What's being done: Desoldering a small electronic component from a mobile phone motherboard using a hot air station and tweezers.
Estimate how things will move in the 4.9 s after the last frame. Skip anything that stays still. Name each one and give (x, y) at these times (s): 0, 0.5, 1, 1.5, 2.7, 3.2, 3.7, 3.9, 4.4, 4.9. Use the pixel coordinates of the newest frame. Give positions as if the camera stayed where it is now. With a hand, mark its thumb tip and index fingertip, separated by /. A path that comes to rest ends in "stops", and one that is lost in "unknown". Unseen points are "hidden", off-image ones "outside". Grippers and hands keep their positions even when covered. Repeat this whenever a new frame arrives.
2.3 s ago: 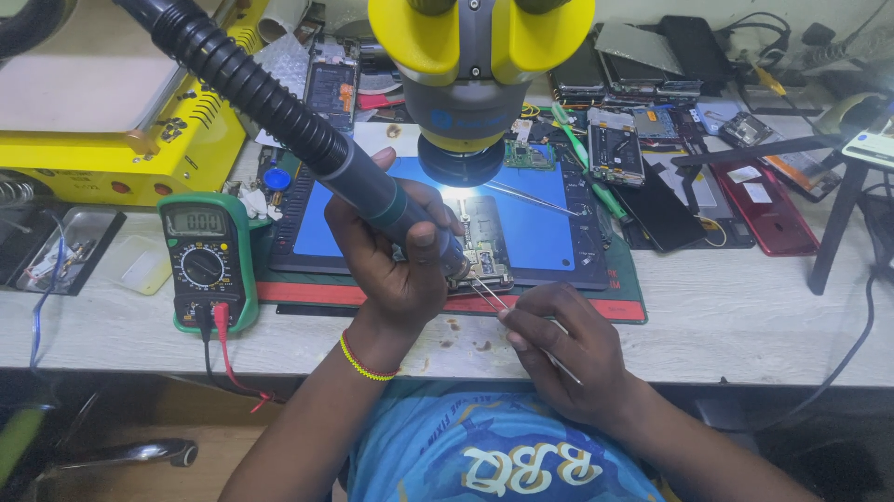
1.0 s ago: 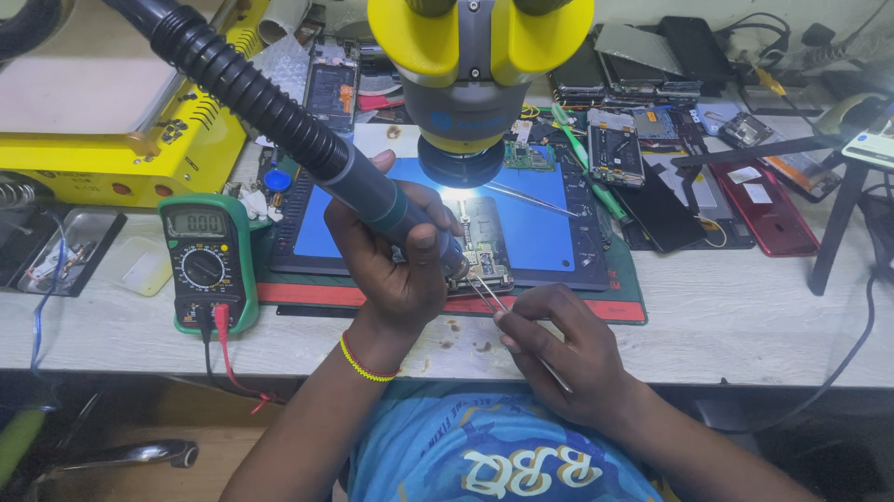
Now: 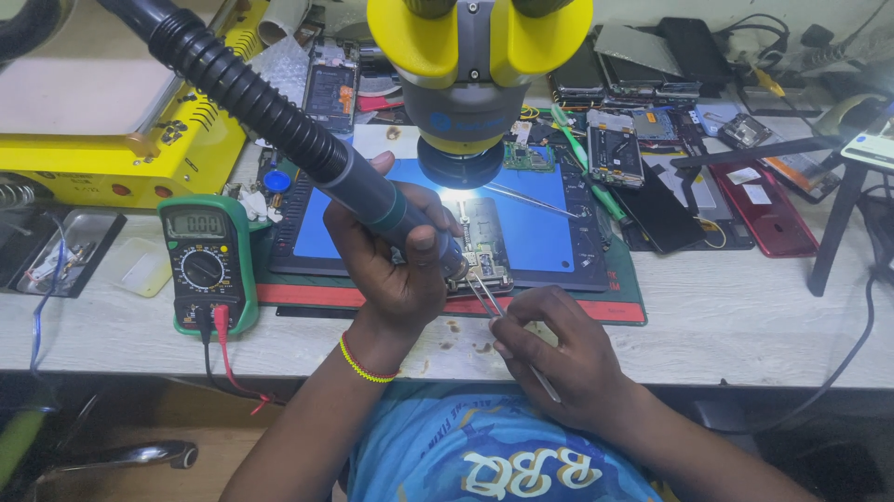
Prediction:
silver metal tweezers: (513, 332) (519, 335) (569, 311) (553, 262) (573, 262) (559, 306) (551, 318) (547, 318) (542, 320) (535, 324)
right hand: (507, 341)/(491, 324) (511, 344)/(500, 328) (533, 297)/(542, 284) (560, 257)/(557, 254) (555, 266)/(573, 260) (528, 298)/(535, 289) (523, 303)/(520, 299) (521, 304)/(516, 297) (517, 307)/(512, 302) (518, 313)/(506, 298)

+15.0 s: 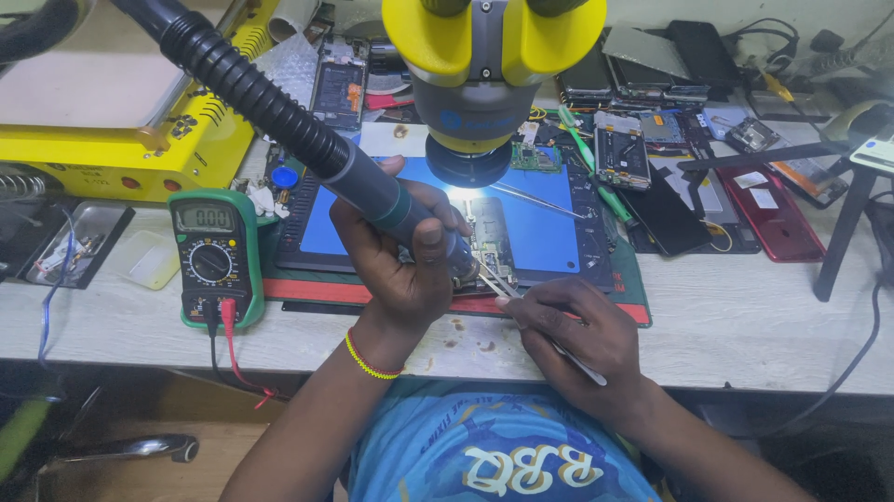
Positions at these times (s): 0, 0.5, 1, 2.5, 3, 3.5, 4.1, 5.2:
left hand: (430, 224)/(394, 175) (430, 222)/(391, 174) (436, 212)/(390, 172) (442, 204)/(400, 176) (426, 203)/(384, 172) (425, 210)/(390, 183) (429, 210)/(393, 183) (434, 211)/(396, 180)

